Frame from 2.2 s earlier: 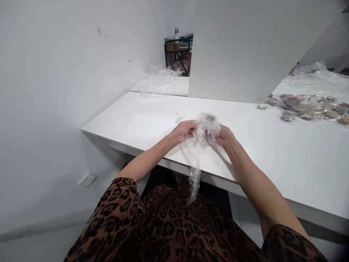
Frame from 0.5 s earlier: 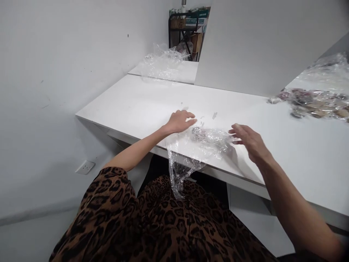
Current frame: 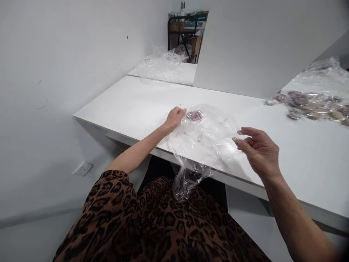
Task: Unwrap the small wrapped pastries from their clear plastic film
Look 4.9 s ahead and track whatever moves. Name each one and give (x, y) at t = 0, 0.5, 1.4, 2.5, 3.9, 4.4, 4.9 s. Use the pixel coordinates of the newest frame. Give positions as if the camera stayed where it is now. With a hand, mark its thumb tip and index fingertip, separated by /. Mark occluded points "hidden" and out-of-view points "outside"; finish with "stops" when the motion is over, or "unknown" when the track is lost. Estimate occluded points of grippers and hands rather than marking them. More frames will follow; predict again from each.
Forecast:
clear plastic film: (203, 142) (205, 145) (209, 145) (206, 144) hidden (172, 68) (156, 65)
small brown pastry: (191, 115) (191, 121) (187, 112) (184, 123) (184, 123) (184, 123) (183, 117)
left hand: (186, 110)/(183, 115) (187, 111)/(182, 112) (172, 110)/(176, 113) (184, 146)/(185, 131) unknown
right hand: (233, 140)/(240, 131) (235, 142)/(241, 142) (244, 150)/(248, 146) (222, 120)/(227, 121) (242, 113)/(244, 100) (210, 117)/(212, 111) (178, 123)/(178, 123)

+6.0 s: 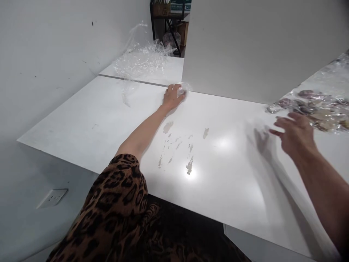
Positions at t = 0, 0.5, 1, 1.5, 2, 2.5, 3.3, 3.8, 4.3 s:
clear plastic film: (182, 90) (200, 138) (202, 147) (205, 146) (195, 150) (203, 157) (198, 156) (202, 154) (196, 168)
small pink pastry: hidden hidden hidden hidden (191, 148) (197, 154) (192, 157) hidden hidden
small grey-brown pastry: hidden hidden hidden hidden (196, 135) (201, 139) (199, 145) (210, 142) hidden
left hand: (184, 96)/(181, 88) (198, 139)/(198, 128) (202, 145)/(194, 137) (192, 137)/(182, 136) (198, 134)/(186, 134) (199, 138)/(189, 127) (186, 125)/(185, 132) (196, 115)/(191, 126) (195, 96)/(188, 112)
right hand: (276, 117)/(282, 111) (205, 140)/(210, 128) (215, 147)/(221, 141) (218, 144)/(222, 128) (222, 139)/(223, 134) (215, 145)/(215, 143) (223, 139)/(221, 143) (216, 147)/(218, 130) (202, 153)/(200, 139)

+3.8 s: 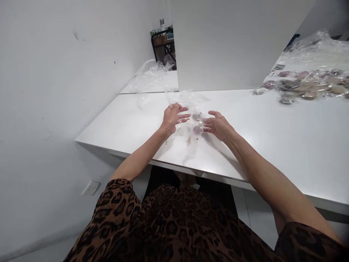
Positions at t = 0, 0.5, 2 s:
clear plastic film: (191, 125) (187, 133) (184, 112)
left hand: (181, 98)/(180, 107) (174, 85)/(175, 97) (181, 79)/(180, 82)
right hand: (203, 121)/(207, 112) (195, 129)/(193, 120) (201, 118)/(195, 119)

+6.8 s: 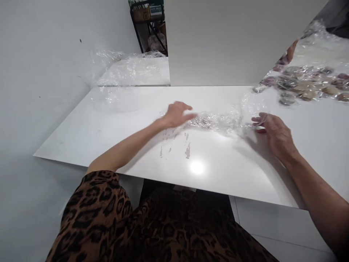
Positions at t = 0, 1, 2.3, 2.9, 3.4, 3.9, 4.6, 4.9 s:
clear plastic film: (222, 122) (183, 153) (175, 149) (176, 150) (178, 149) (175, 145) (167, 144) (162, 100)
small brown pastry: (194, 122) (191, 145) (194, 140) (200, 149) (200, 149) (200, 149) (200, 149) (188, 134)
small pink pastry: (205, 122) hidden hidden (213, 150) (227, 151) (227, 143) (209, 143) (199, 143)
left hand: (193, 112)/(191, 109) (184, 141)/(178, 146) (174, 142)/(159, 144) (156, 146)/(143, 149) (153, 147)/(140, 151) (142, 134)/(133, 137) (123, 135)/(130, 136) (125, 28)/(156, 41)

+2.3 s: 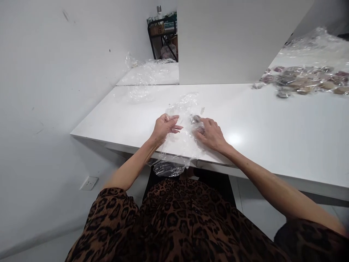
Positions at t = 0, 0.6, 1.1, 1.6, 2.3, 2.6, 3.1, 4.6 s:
clear plastic film: (181, 132) (182, 133) (184, 132) (182, 129) (174, 130) (171, 88) (197, 42) (127, 65)
small brown pastry: (196, 119) (201, 123) (201, 123) (201, 123) (201, 123) (192, 114) (199, 111) (198, 113)
small pink pastry: hidden (213, 131) (224, 131) (226, 127) (210, 126) (201, 125) (183, 117) (183, 117)
left hand: (180, 119)/(169, 120) (166, 121)/(156, 124) (163, 124)/(153, 127) (156, 112)/(149, 114) (142, 113)/(147, 114) (156, 34)/(172, 42) outside (117, 71)/(102, 63)
right hand: (194, 131)/(198, 118) (209, 132)/(208, 124) (225, 131)/(226, 129) (242, 113)/(245, 116) (212, 123)/(207, 123) (250, 119)/(246, 115) (247, 119)/(241, 115) (193, 116)/(194, 110)

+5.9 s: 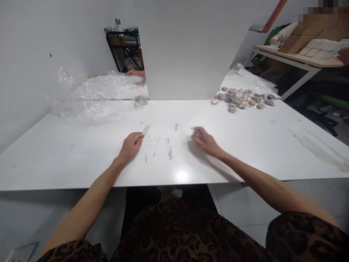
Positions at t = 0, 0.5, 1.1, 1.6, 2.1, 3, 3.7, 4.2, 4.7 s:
clear plastic film: (140, 101) (140, 101) (143, 101) (170, 128) (166, 138) (176, 134) (185, 139) (170, 141) (170, 148)
small pink pastry: hidden hidden hidden hidden hidden (173, 131) (186, 137) (180, 138) (173, 140)
left hand: (141, 139)/(145, 137) (141, 139)/(144, 137) (144, 105)/(139, 97) (165, 121)/(161, 125) (158, 122)/(161, 124) (135, 120)/(141, 122) (172, 130)/(172, 134) (156, 136)/(157, 138) (164, 139)/(158, 141)
right hand: (193, 135)/(189, 130) (210, 115)/(210, 112) (186, 144)/(180, 140) (186, 135)/(185, 127) (175, 131)/(181, 133) (191, 128)/(192, 124) (176, 151)/(174, 150) (176, 146)/(169, 140) (174, 157)/(167, 159)

